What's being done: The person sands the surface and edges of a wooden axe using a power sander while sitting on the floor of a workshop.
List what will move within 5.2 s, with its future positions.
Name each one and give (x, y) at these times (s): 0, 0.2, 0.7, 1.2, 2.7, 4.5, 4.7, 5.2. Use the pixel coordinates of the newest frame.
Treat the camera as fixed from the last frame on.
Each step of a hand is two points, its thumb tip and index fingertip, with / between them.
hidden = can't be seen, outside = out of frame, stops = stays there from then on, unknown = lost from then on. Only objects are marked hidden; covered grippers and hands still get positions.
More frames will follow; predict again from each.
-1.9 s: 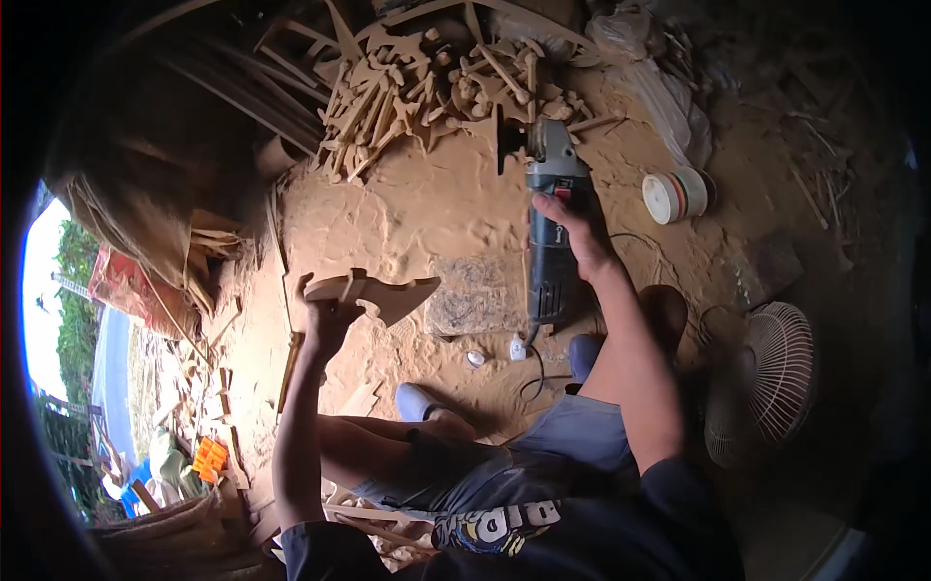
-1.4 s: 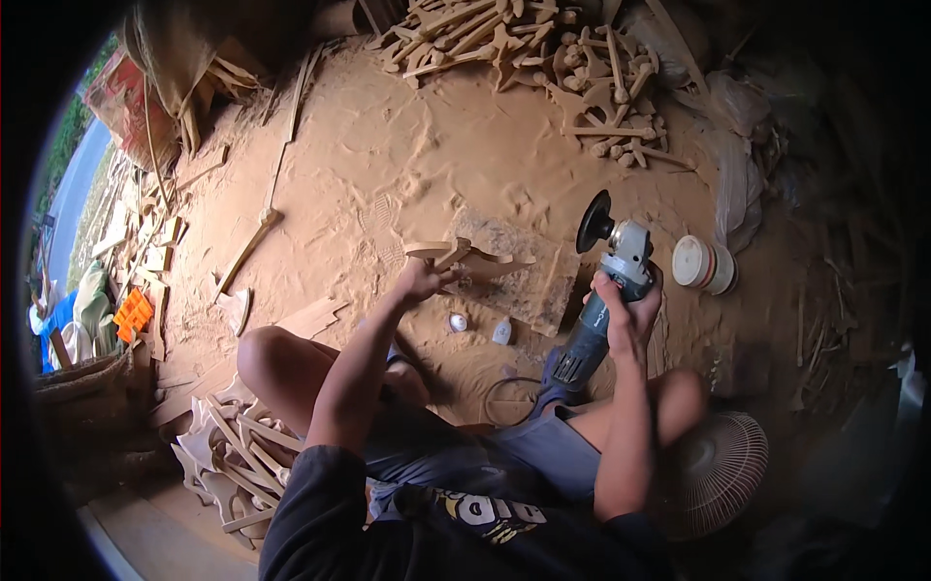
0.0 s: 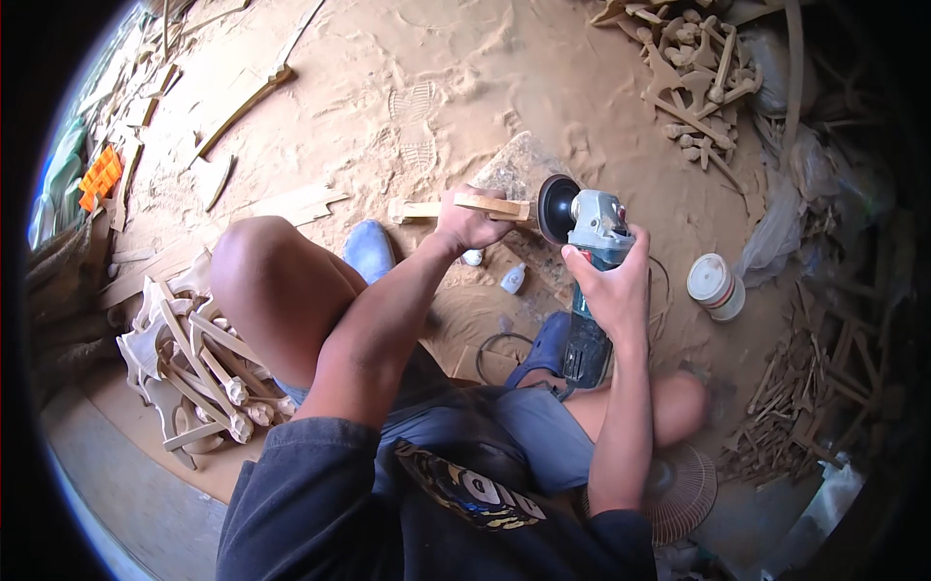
angle grinder sander: (594, 269) (590, 273) (594, 273) (585, 281) (617, 297) (613, 299) stops
wooden axe: (465, 208) (466, 208) (466, 216) (465, 212) (500, 200) (445, 205) stops
left hand: (510, 219)/(501, 215) (511, 221)/(501, 218) (510, 227)/(495, 224) (511, 225)/(493, 220) (489, 212)/(494, 202) (509, 212)/(492, 212) stops
right hand: (572, 248)/(614, 227) (565, 255)/(609, 227) (569, 250)/(613, 226) (566, 263)/(612, 236) (602, 277)/(647, 262) (596, 297)/(655, 267) stops

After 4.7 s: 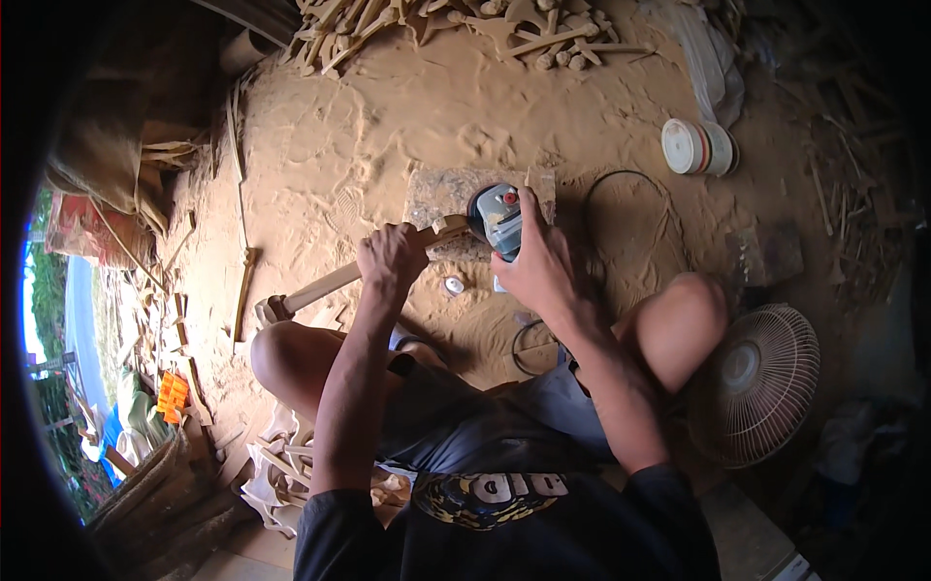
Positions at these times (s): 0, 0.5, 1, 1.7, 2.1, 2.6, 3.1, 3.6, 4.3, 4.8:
angle grinder sander: (514, 241) (511, 237) (506, 233) (576, 215) (597, 210) (519, 242) (513, 250) (498, 219) (498, 246) (510, 193)
wooden axe: (368, 267) (367, 268) (369, 267) (378, 219) (456, 267) (479, 292) (483, 291) (482, 287) (479, 289) (477, 281)
left hand: (414, 237)/(406, 246) (414, 242)/(406, 248) (411, 245)/(406, 248) (402, 197)/(391, 209) (466, 233)/(454, 229) (490, 279)/(483, 273) (495, 281)/(486, 260) (494, 286)/(487, 264) (493, 279)/(482, 254) (492, 278)/(479, 258)
right hand: (502, 252)/(527, 188) (503, 254)/(529, 190) (501, 248)/(525, 182) (551, 216)/(599, 167) (570, 209)/(621, 165) (499, 258)/(516, 189) (496, 262)/(511, 192) (487, 233)/(498, 164) (490, 261)/(496, 192) (495, 202)/(512, 134)

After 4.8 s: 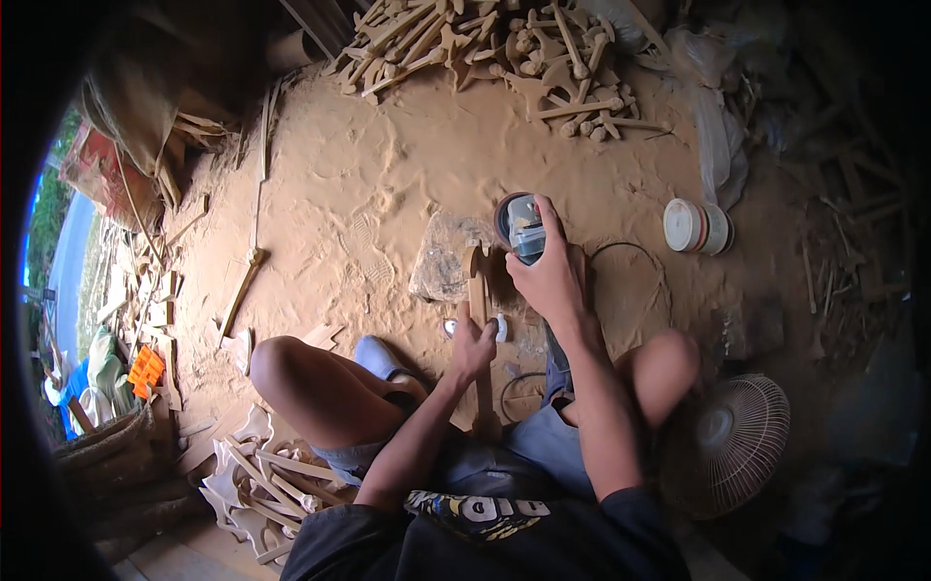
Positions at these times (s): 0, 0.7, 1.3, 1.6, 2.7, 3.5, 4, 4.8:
angle grinder sander: (532, 250) (637, 272) (618, 282) (566, 300) (507, 301) (523, 322) (499, 296) (595, 323)
wooden axe: (480, 325) (421, 234) (432, 199) (414, 212) (416, 218) (413, 227) (409, 223) (434, 215)
left hand: (494, 325)/(485, 305) (403, 215)/(414, 210) (455, 221)/(426, 190) (421, 185)/(424, 197) (419, 193)/(418, 207) (413, 199)/(410, 212) (415, 200)/(411, 211) (435, 203)/(438, 213)
right hand: (517, 255)/(543, 198) (609, 265)/(655, 220) (597, 279)/(637, 231) (544, 304)/(574, 246) (494, 315)/(508, 248) (511, 336)/(525, 273) (489, 312)/(503, 246) (569, 330)/(600, 274)

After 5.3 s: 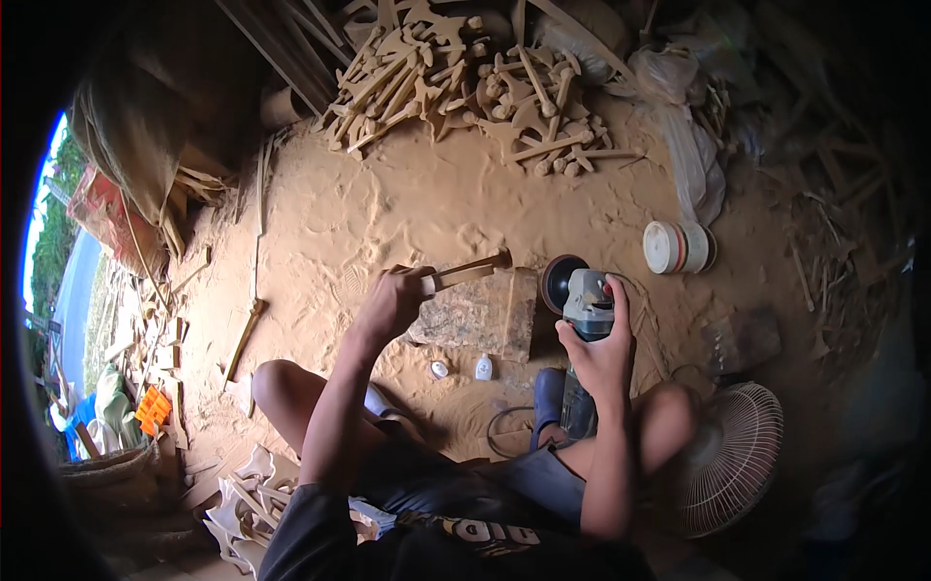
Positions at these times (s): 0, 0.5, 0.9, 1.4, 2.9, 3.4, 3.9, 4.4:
angle grinder sander: (589, 325) (506, 323) (494, 322) (522, 341) (528, 335) (482, 319) (506, 333) (509, 321)
wooden axe: (436, 277) (412, 268) (408, 266) (417, 278) (415, 277) (399, 270) (406, 274) (408, 277)
left hand: (427, 290)/(431, 274) (396, 270)/(398, 256) (396, 270)/(399, 256) (389, 273)/(392, 263) (377, 276)/(378, 262) (380, 276)/(380, 263) (377, 277)/(376, 267) (377, 281)/(378, 258)
right hand: (567, 324)/(610, 279) (485, 312)/(512, 265) (471, 310)/(491, 260) (502, 313)/(527, 285) (503, 306)/(530, 279) (458, 305)/(476, 260) (483, 308)/(509, 277) (483, 298)/(508, 265)

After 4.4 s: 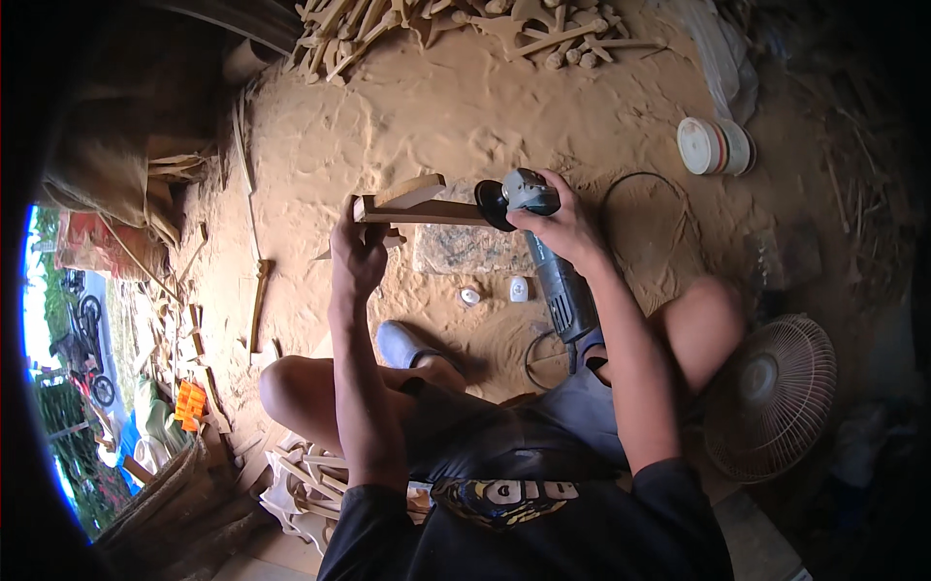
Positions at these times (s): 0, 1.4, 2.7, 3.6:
angle grinder sander: (547, 244) (650, 230) (689, 251) (613, 248)
wooden axe: (416, 209) (397, 308) (527, 293) (488, 248)
left hand: (379, 222)/(374, 195) (302, 248)/(290, 231) (510, 252)/(505, 231) (411, 292)/(436, 301)
right hand: (514, 220)/(536, 175) (629, 215)/(672, 166) (666, 232)/(714, 188) (588, 242)/(623, 181)

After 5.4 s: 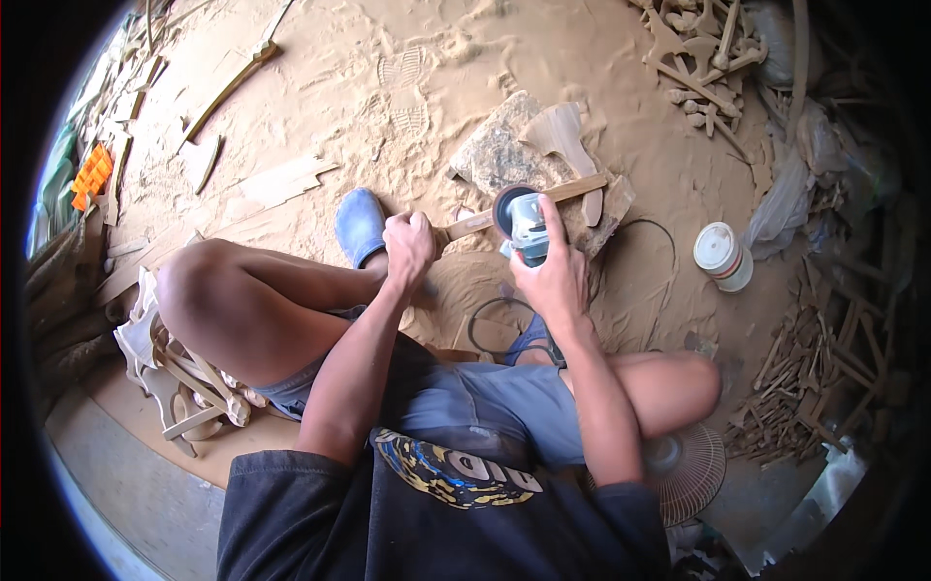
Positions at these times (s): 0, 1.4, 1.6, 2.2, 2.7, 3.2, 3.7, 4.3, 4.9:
angle grinder sander: (532, 244) (504, 255) (518, 247) (519, 248) (560, 221) (596, 213) (550, 218) (622, 199) (716, 289)
wooden axe: (527, 205) (528, 203) (531, 203) (530, 201) (508, 203) (509, 203) (497, 197) (522, 194) (565, 182)
left hand: (416, 214)/(420, 227) (415, 209)/(417, 231) (409, 211)/(411, 232) (403, 211)/(402, 230) (396, 211)/(398, 228) (394, 212)/(394, 228) (392, 208)/(400, 222) (398, 205)/(403, 222) (462, 238)/(476, 208)
right hand: (519, 254)/(546, 196) (497, 272)/(513, 210) (510, 264)/(528, 203) (515, 271)/(532, 209) (548, 241)/(577, 189) (583, 225)/(617, 183) (544, 242)/(566, 187) (608, 203)/(645, 179) (765, 286)/(748, 252)

